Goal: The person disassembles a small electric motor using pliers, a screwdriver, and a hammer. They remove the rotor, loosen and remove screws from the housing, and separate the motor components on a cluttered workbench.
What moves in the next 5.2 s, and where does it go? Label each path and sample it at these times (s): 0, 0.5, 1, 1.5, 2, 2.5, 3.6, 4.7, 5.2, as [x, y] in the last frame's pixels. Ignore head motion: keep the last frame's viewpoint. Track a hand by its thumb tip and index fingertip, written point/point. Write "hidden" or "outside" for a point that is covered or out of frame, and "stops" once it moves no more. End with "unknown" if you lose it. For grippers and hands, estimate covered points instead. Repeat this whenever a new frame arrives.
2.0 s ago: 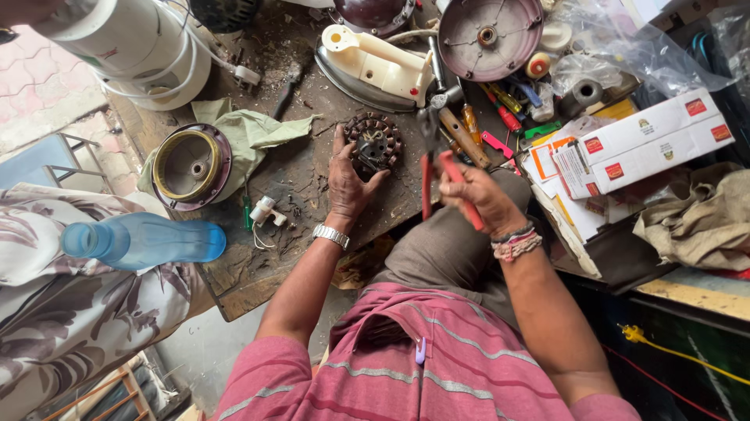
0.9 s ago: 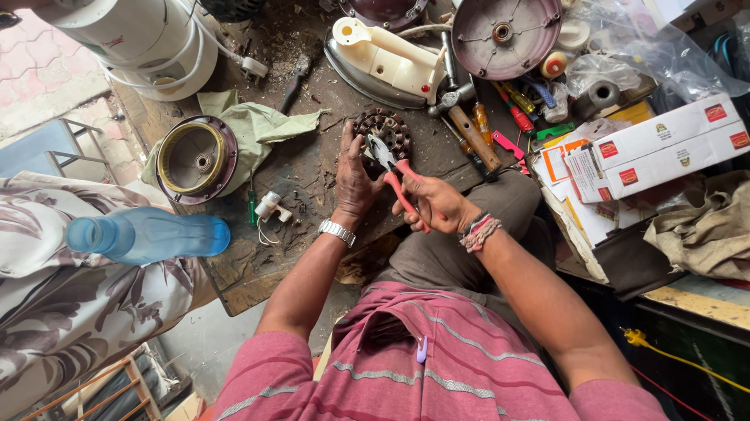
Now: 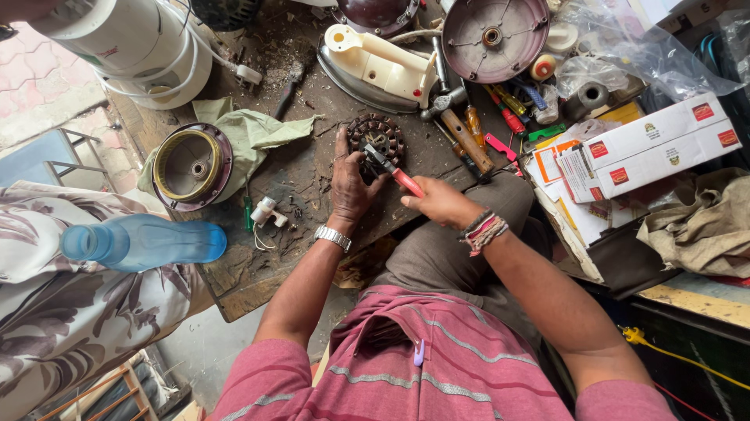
red-handled pliers: [397, 174] [391, 183] [397, 176] [391, 183] [395, 182] [393, 176] [395, 174] [398, 177] [385, 183]
left hand: [385, 174]/[360, 153] [384, 175]/[353, 144] [381, 174]/[361, 156] [386, 176]/[360, 152] [385, 174]/[361, 154] [387, 172]/[360, 154] [385, 174]/[360, 153] [384, 172]/[359, 153] [391, 171]/[351, 138]
right hand: [404, 202]/[406, 193] [400, 194]/[387, 192] [405, 202]/[416, 194] [401, 192]/[398, 197] [401, 209]/[412, 198] [396, 199]/[408, 190] [395, 199]/[405, 190] [403, 202]/[414, 197] [391, 209]/[393, 205]

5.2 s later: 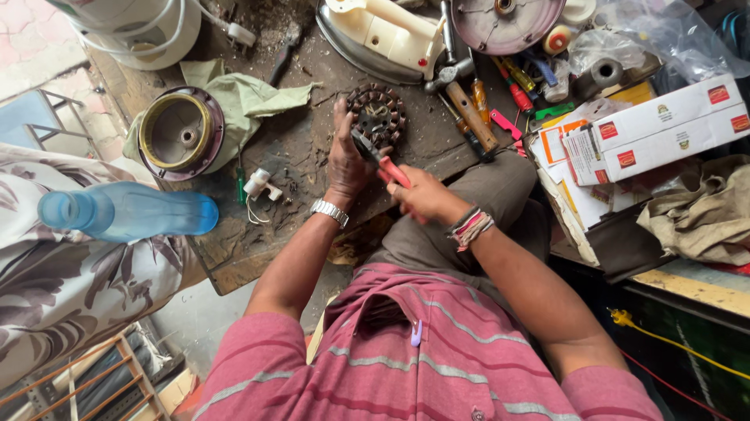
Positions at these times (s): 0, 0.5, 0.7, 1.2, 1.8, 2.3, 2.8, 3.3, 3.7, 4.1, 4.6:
red-handled pliers: [383, 163] [390, 174] [391, 178] [436, 168] [442, 169] stops
copper-wound motor stator with shaft: [375, 115] [371, 121] [371, 121] [374, 113] [372, 121] [372, 121] [372, 121] [372, 121] [370, 118] [372, 132] [372, 132]
left hand: [389, 150]/[348, 114] [377, 171]/[359, 147] [363, 161]/[365, 156] [372, 136]/[371, 127] [334, 62]/[337, 60] [333, 134]/[329, 104] [352, 158]/[352, 152] [355, 159]/[350, 162] [357, 135]/[354, 152] [295, 87]/[301, 109] [300, 16]/[287, 37]
right hand: [388, 189]/[390, 186] [402, 206]/[404, 176] [407, 212]/[403, 178] [433, 197]/[435, 186] [436, 195]/[435, 186] stops

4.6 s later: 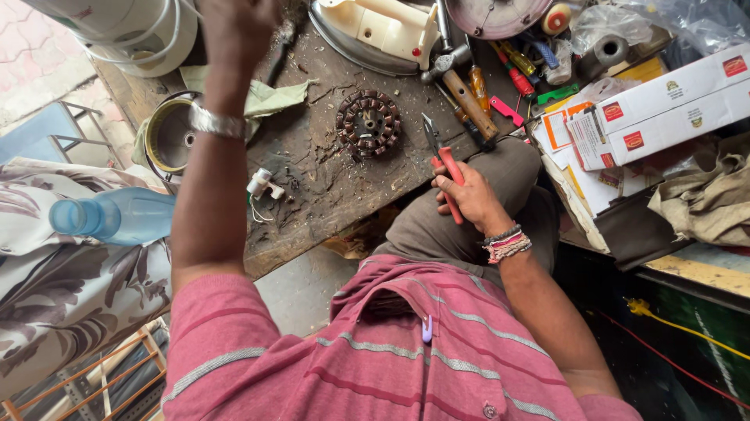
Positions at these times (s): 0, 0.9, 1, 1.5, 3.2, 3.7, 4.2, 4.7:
red-handled pliers: [444, 156] [446, 155] [445, 157] [446, 153] [504, 88] stops
copper-wound motor stator with shaft: [368, 124] [378, 104] [378, 108] [380, 105] [268, 61] stops
left hand: [289, 11]/[279, 33] [346, 98]/[359, 111] [347, 104]/[358, 113] [331, 90]/[346, 108] unknown
right hand: [439, 180]/[438, 174] [441, 180]/[439, 173] [441, 180]/[439, 173] [441, 180]/[439, 173] [402, 137]/[423, 146] [408, 123]/[423, 135] [410, 120]/[423, 128] [400, 165]/[397, 149]

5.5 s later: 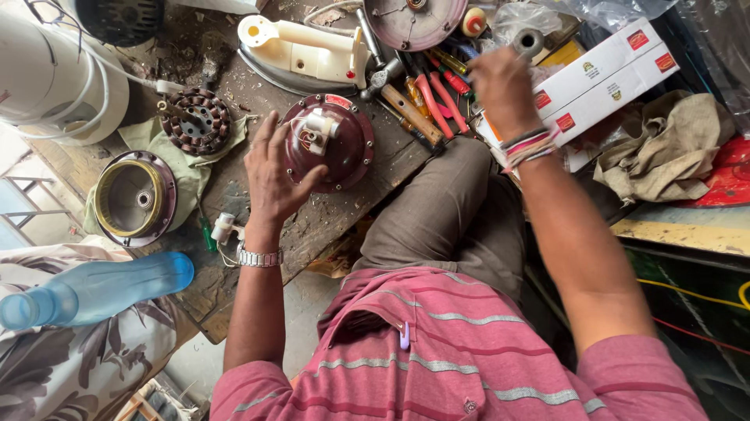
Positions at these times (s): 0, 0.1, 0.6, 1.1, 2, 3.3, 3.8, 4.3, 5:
closed maroon fan motor with white capacitor: [327, 143] [323, 145] [318, 150] [320, 146] [311, 151] [316, 152] [315, 152] [315, 150] [322, 137]
yellow tester screwdriver: [450, 60] [450, 60] [450, 60] [450, 60] [428, 69] [361, 158] [360, 158] [356, 159] [362, 135]
left hand: [320, 171]/[283, 123] [319, 179]/[290, 122] [308, 170]/[292, 123] [310, 164]/[295, 137] [306, 167]/[305, 121] [309, 165]/[307, 161] [309, 164]/[307, 162] [312, 158]/[309, 159] [316, 139]/[315, 138]
right hand: [474, 71]/[474, 62] [445, 97]/[450, 89] [430, 110]/[427, 100] [439, 92]/[447, 85] [441, 76]/[439, 71] [374, 164]/[371, 157] [375, 164]/[371, 156] [368, 157]/[361, 165] [371, 138]/[364, 135]

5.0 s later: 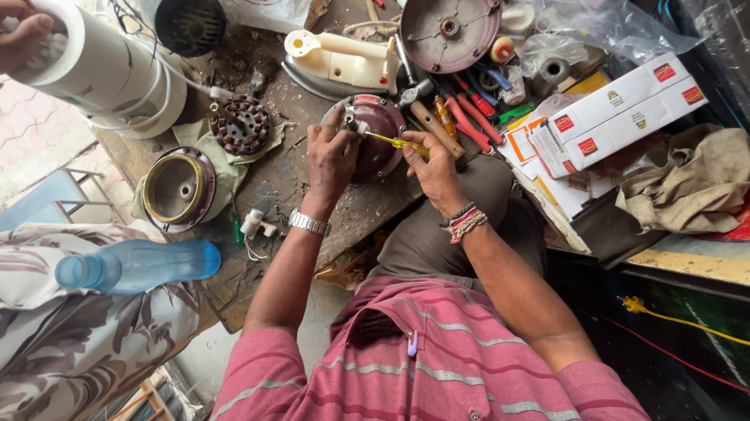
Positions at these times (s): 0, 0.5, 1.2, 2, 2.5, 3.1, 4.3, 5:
yellow tester screwdriver: [398, 143] [399, 149] [396, 153] [392, 156] [418, 145] [396, 143] [385, 136] [398, 133]
left hand: [357, 140]/[356, 138] [357, 144]/[355, 141] [356, 152]/[355, 145] [340, 153]/[332, 159] [368, 143]/[377, 101] [355, 144]/[383, 107] [357, 145]/[382, 106] [360, 147]/[378, 104]
right hand: [409, 143]/[403, 141] [414, 138]/[412, 132] [411, 147]/[405, 147] [392, 167]/[397, 148] [412, 150]/[414, 138] [390, 146]/[390, 137] [387, 148]/[383, 134] [392, 140]/[399, 109]

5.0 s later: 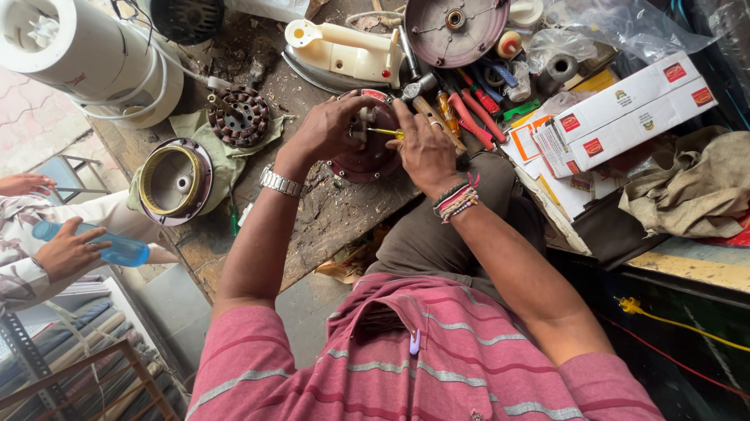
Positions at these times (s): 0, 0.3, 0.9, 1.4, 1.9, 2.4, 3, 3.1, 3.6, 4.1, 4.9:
right hand: [390, 140]/[398, 109] [392, 137]/[400, 123] [388, 134]/[400, 114] [388, 135]/[397, 124] [395, 133]/[403, 125] [395, 140]/[406, 125] [394, 140]/[403, 119] [394, 138]/[402, 129] stops

